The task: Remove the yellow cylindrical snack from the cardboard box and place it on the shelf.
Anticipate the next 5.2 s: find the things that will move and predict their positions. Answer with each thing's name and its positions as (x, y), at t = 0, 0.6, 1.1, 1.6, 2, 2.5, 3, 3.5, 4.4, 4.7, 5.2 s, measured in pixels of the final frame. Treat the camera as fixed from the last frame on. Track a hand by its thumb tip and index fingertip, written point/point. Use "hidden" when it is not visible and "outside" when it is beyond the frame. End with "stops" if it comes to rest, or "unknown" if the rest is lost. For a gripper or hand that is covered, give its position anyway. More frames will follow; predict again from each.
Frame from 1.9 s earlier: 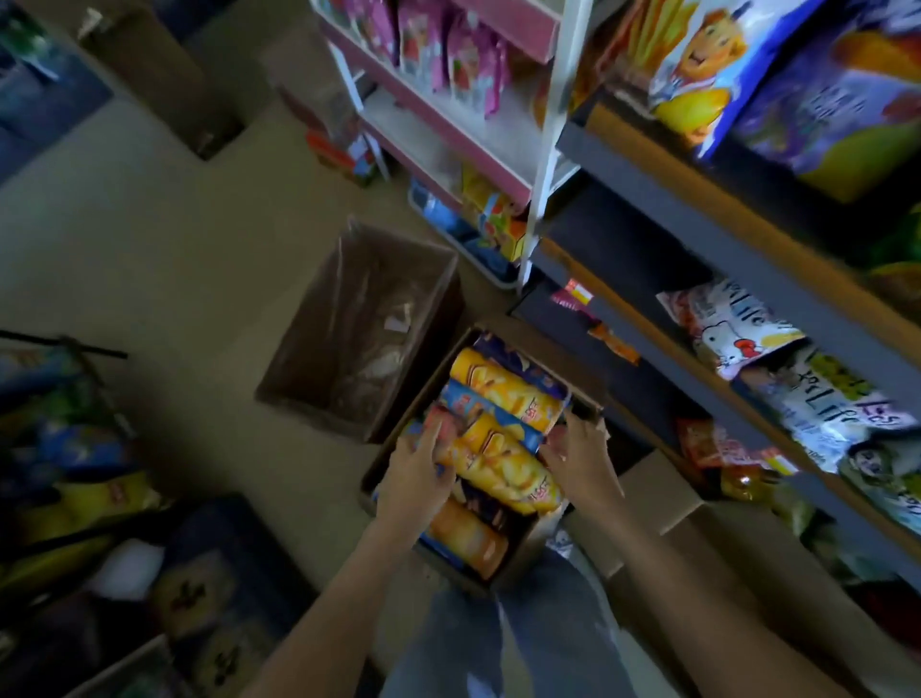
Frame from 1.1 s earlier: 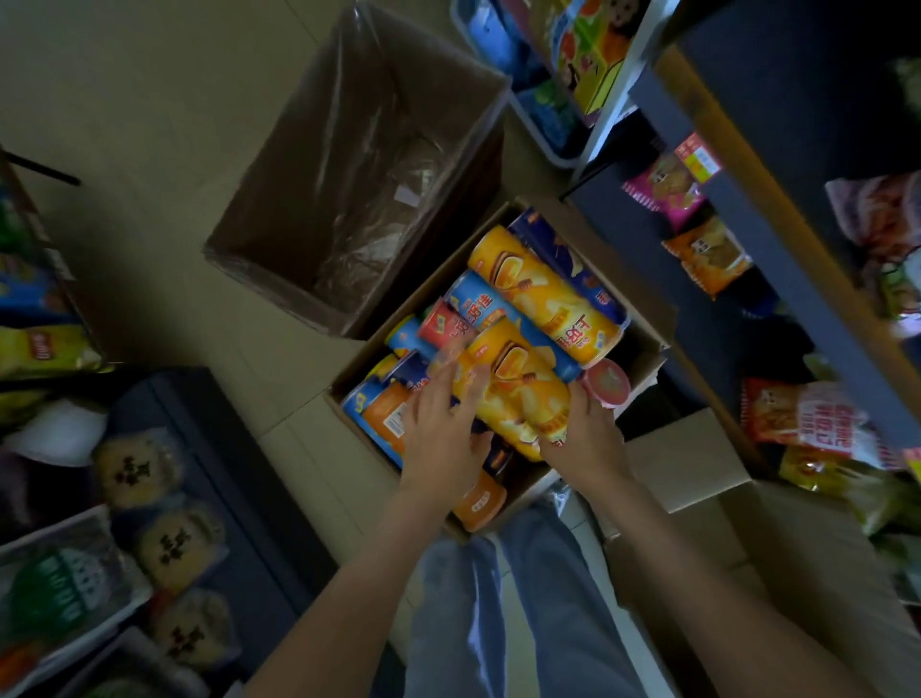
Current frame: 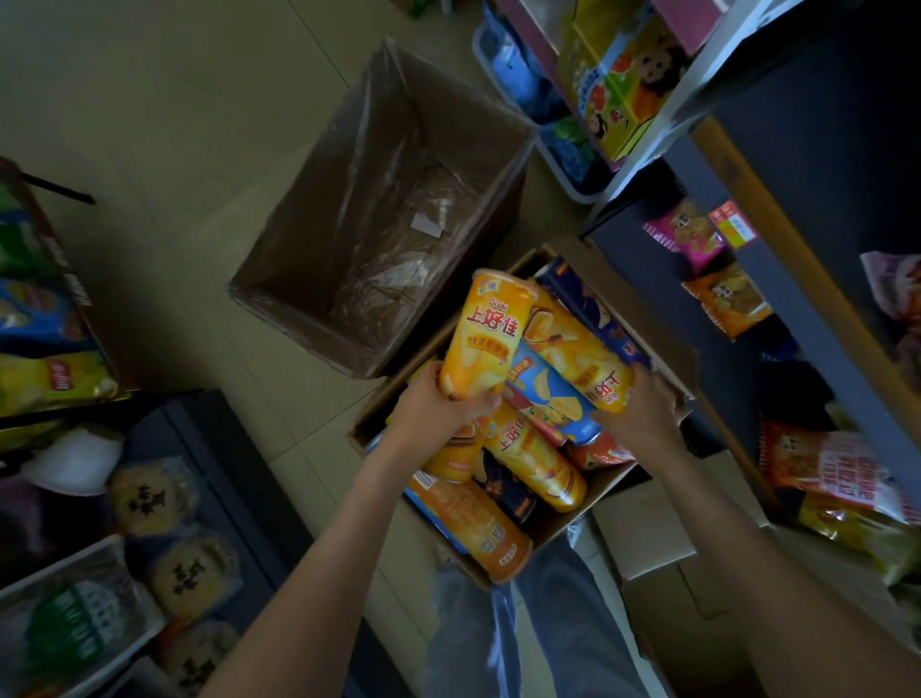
yellow Oishi chip can: (473, 368) (501, 366) (792, 412) hidden hidden hidden hidden hidden hidden hidden hidden
yellow Oishi chip can: (578, 353) (628, 352) outside hidden hidden hidden hidden hidden hidden hidden hidden
left hand: (504, 395)/(465, 367) (525, 378)/(497, 357) outside/(796, 359) unknown
right hand: (590, 411)/(636, 359) (645, 384)/(686, 325) outside unknown

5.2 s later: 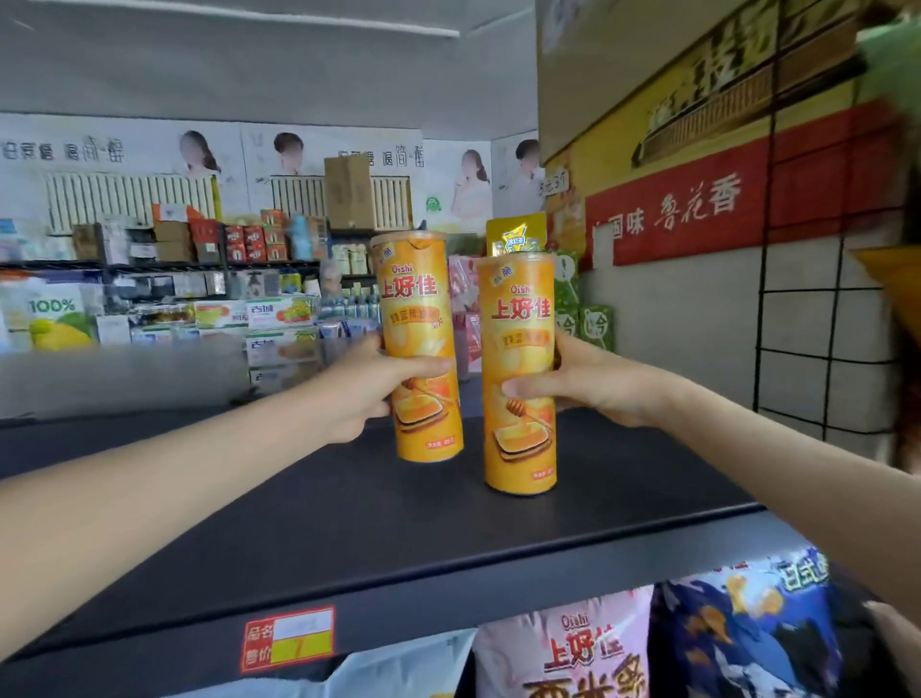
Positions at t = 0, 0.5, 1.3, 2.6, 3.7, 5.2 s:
yellow Oishi chip can: (419, 347) (495, 339) (541, 349) (570, 346) hidden hidden
yellow Oishi chip can: (518, 373) (619, 344) (617, 342) (614, 327) stops
left hand: (454, 368)/(431, 340) (526, 356)/(502, 335) (576, 394)/(520, 354) (576, 402)/(565, 399) unknown
right hand: (503, 397)/(502, 338) (603, 358)/(601, 327) (594, 384)/(611, 347) (578, 368)/(579, 363) unknown

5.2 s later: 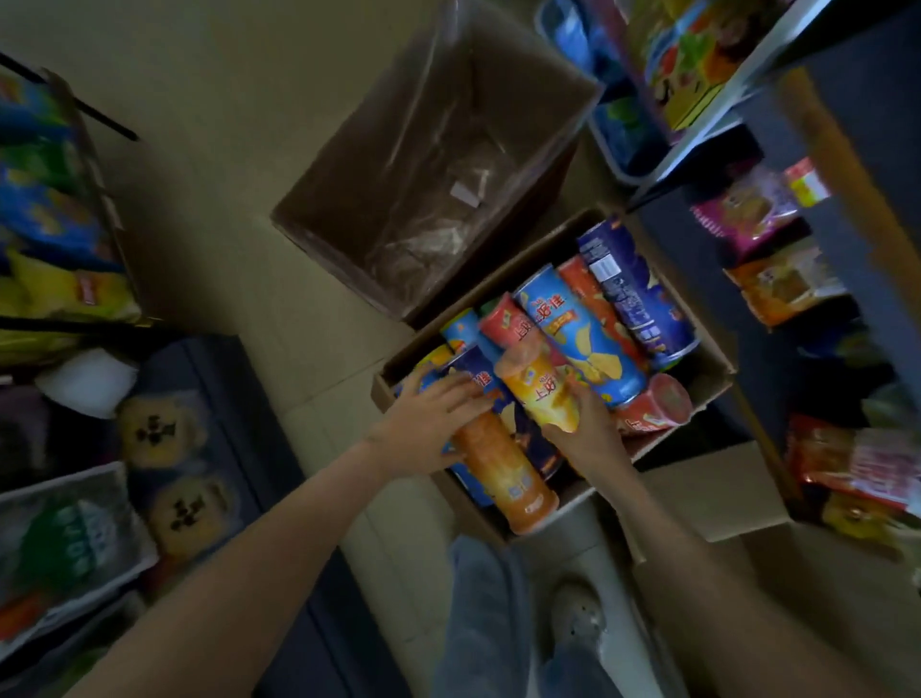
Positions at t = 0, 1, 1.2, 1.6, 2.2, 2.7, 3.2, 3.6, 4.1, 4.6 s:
yellow Oishi chip can: (540, 386) (632, 420) (743, 495) hidden hidden hidden hidden hidden hidden hidden
orange Oishi chip can: (497, 458) (482, 478) (537, 561) hidden hidden hidden hidden hidden hidden hidden
left hand: (453, 468)/(481, 406) (419, 486)/(459, 416) (448, 535)/(500, 464) outside unknown
right hand: (543, 430)/(560, 378) (602, 453)/(659, 388) (694, 523)/(747, 447) outside unknown

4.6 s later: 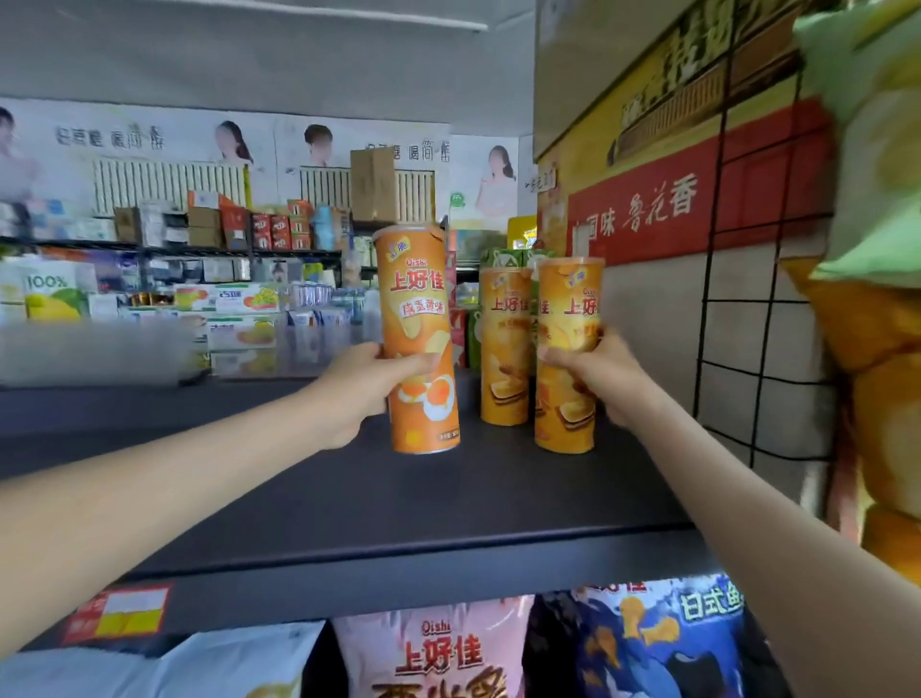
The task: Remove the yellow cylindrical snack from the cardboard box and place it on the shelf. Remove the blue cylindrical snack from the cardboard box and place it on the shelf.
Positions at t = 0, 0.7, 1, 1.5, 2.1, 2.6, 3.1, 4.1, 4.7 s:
yellow Oishi chip can: (567, 354) (594, 353) (593, 351) (590, 352) (593, 352) (597, 349) (473, 400) stops
orange Oishi chip can: (419, 340) (454, 361) (476, 359) (516, 355) (526, 354) (527, 355) (470, 379) stops
left hand: (440, 363)/(431, 354) (486, 403)/(427, 323) (503, 402)/(448, 321) (543, 413)/(500, 316) (543, 416)/(527, 326) (517, 405)/(476, 332) outside unknown
right hand: (531, 352)/(565, 324) (558, 399)/(630, 308) (562, 401)/(628, 310) (563, 404)/(626, 315) (569, 408)/(625, 317) (583, 386)/(618, 344) outside/(43, 644) unknown

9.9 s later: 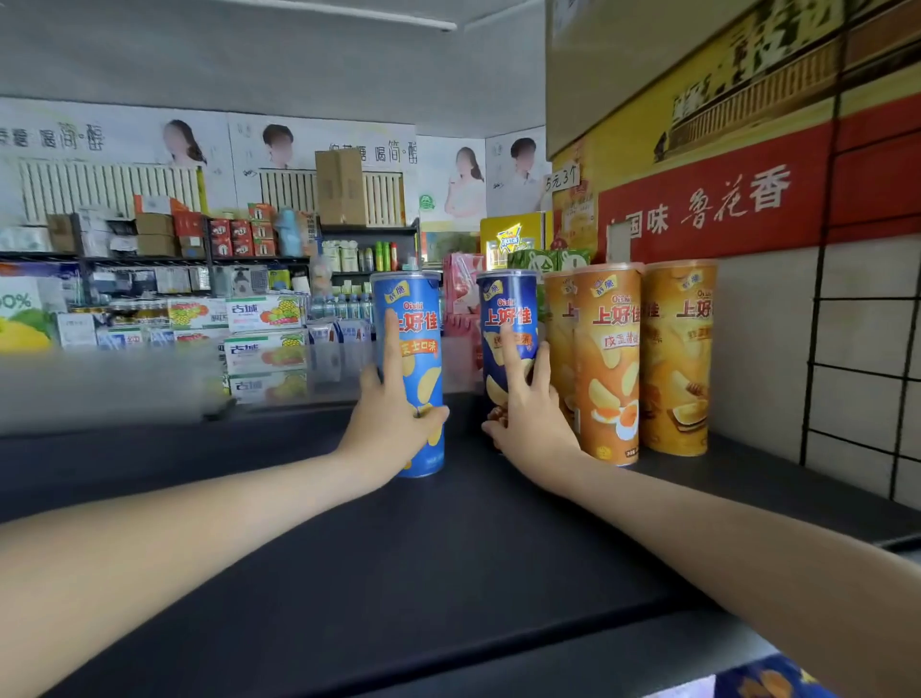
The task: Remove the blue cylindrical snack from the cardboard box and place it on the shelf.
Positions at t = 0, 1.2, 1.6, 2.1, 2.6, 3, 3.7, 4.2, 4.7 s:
light blue Oishi chip can: (410, 374) (445, 366) (449, 366) (464, 373) hidden hidden hidden hidden hidden
dark blue Oishi chip can: (511, 357) (514, 360) (513, 360) (533, 355) hidden hidden hidden hidden hidden
left hand: (442, 404)/(388, 307) (469, 420)/(437, 328) (471, 421)/(436, 331) (427, 468)/(388, 399) unknown
right hand: (486, 417)/(512, 327) (504, 446)/(508, 352) (507, 446)/(507, 350) (458, 432)/(465, 400) unknown

